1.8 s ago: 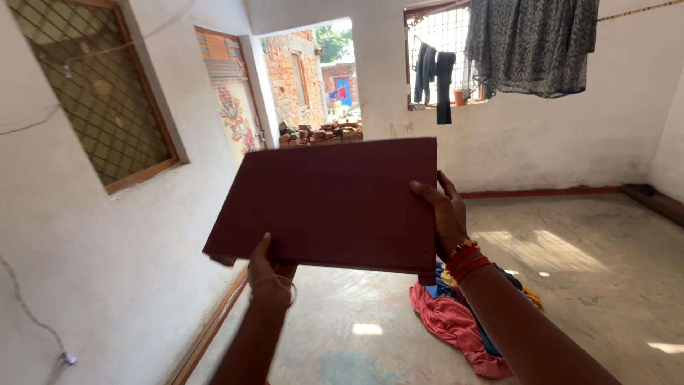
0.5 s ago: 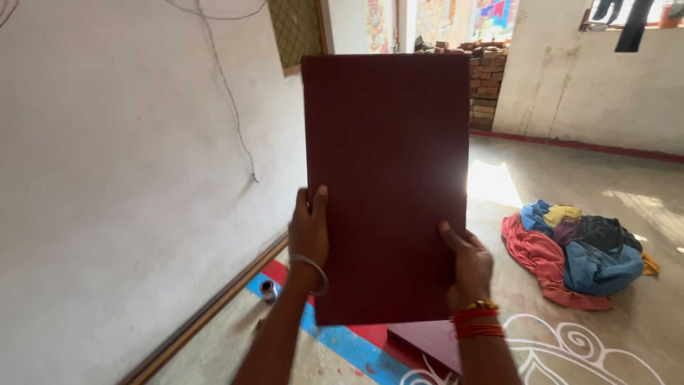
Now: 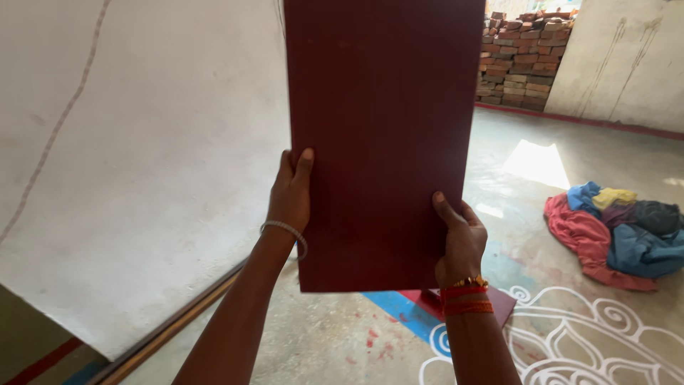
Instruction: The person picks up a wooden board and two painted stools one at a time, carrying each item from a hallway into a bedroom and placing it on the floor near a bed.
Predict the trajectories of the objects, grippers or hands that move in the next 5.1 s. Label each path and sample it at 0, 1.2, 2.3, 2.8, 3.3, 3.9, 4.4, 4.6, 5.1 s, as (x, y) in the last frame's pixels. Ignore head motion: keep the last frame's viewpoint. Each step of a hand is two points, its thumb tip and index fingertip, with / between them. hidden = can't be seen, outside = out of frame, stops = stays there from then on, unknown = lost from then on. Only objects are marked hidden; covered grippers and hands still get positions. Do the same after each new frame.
maroon painted low wooden stool: (378, 139) (118, 141) outside outside outside outside outside outside outside
left hand: (307, 148)/(305, 155) (37, 284)/outside outside unknown
right hand: (439, 195)/(441, 191) (204, 197)/(180, 187) outside outside outside outside outside outside outside

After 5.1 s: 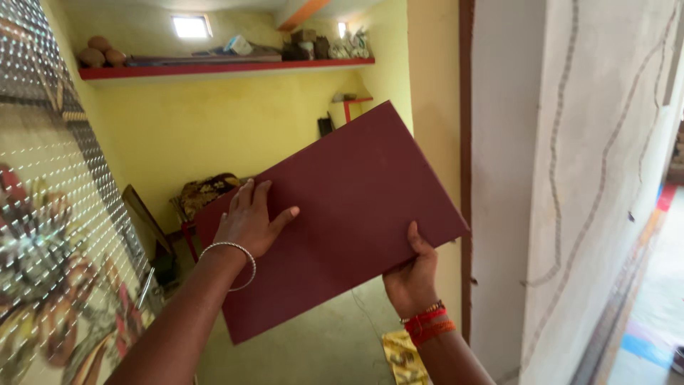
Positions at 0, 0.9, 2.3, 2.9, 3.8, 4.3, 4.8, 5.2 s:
maroon painted low wooden stool: (329, 216) (306, 229) (334, 228) (290, 200) (250, 144) (220, 130) (213, 134) (219, 139)
left hand: (295, 205)/(262, 176) (273, 182)/(238, 206) (309, 178)/(270, 202) (257, 157)/(221, 179) (211, 119)/(198, 141) (185, 111)/(175, 129) (183, 115)/(166, 117) (188, 122)/(183, 137)
right hand: (416, 221)/(404, 212) (392, 201)/(369, 208) (400, 183)/(389, 196) (352, 162)/(343, 172) (292, 125)/(290, 139) (255, 113)/(258, 127) (244, 118)/(247, 132) (248, 121)/(252, 135)

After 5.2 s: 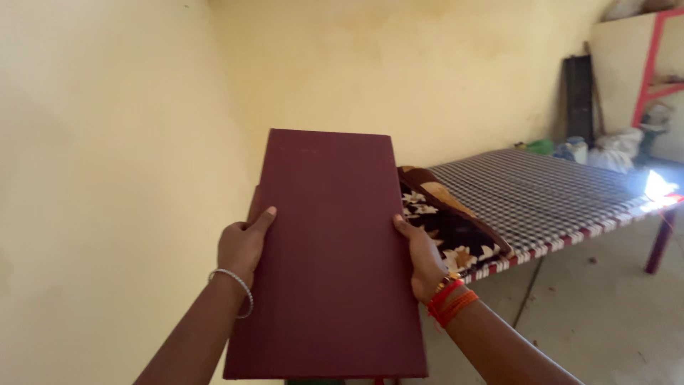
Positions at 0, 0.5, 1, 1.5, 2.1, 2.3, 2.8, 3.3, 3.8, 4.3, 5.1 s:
maroon painted low wooden stool: (328, 244) (340, 270) (353, 296) (361, 329) (373, 368) (386, 382) outside outside outside outside outside
left hand: (273, 209)/(263, 230) (291, 233)/(280, 251) (309, 269)/(302, 288) (320, 314)/(316, 335) (332, 352)/(324, 374) (347, 368)/outside outside outside outside outside outside
right hand: (395, 214)/(391, 230) (404, 246)/(405, 259) (406, 273)/(400, 289) (412, 310)/(412, 318) (426, 352)/(424, 351) (439, 381)/(442, 364) outside outside outside outside outside

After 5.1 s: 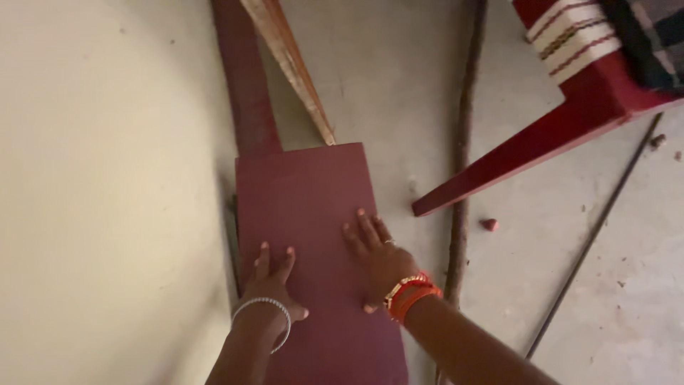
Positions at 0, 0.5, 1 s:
maroon painted low wooden stool: (314, 267) (304, 261) (269, 263)
left hand: (304, 318)/(290, 246) (283, 308)/(278, 236) (250, 296)/(231, 259)
right hand: (372, 309)/(347, 224) (371, 298)/(336, 213) (354, 264)/(320, 219)

